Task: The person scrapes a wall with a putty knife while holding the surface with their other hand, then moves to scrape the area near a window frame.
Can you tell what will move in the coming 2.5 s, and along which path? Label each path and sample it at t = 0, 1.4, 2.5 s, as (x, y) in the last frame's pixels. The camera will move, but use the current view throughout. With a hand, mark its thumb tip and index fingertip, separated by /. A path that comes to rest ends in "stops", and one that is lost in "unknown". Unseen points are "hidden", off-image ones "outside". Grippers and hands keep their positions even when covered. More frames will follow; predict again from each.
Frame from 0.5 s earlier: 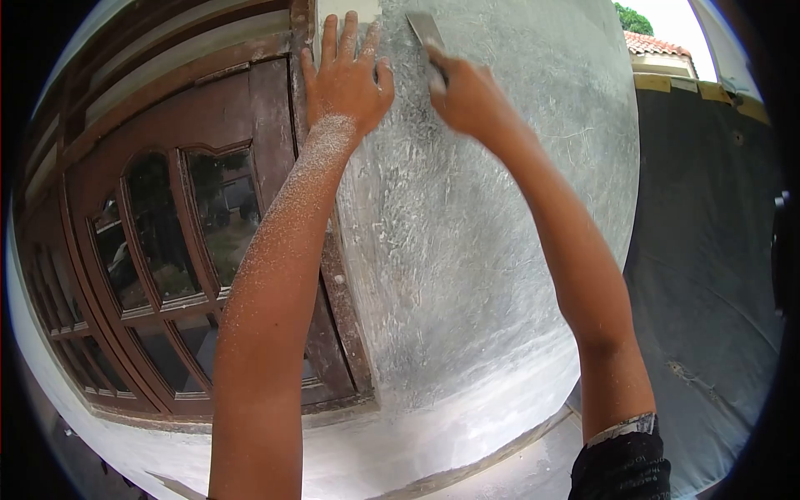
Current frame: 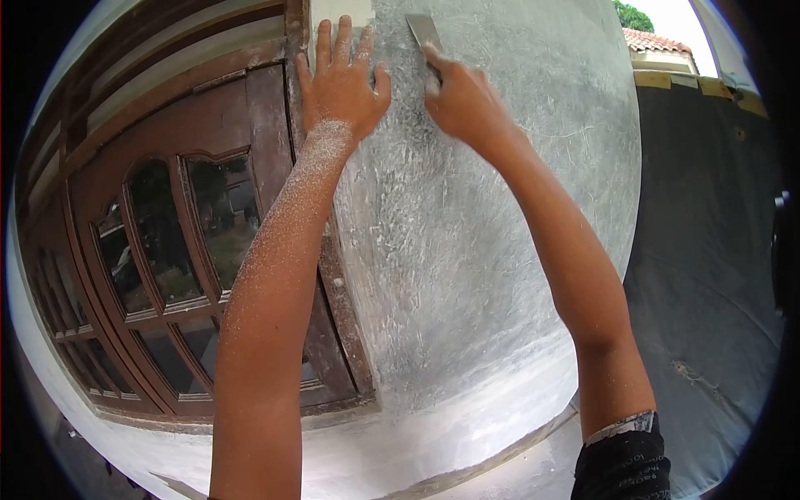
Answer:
metal putty knife: (428, 41) (407, 21) (423, 23)
right hand: (430, 83)/(427, 48) (469, 49)/(464, 16) (463, 50)/(463, 17)

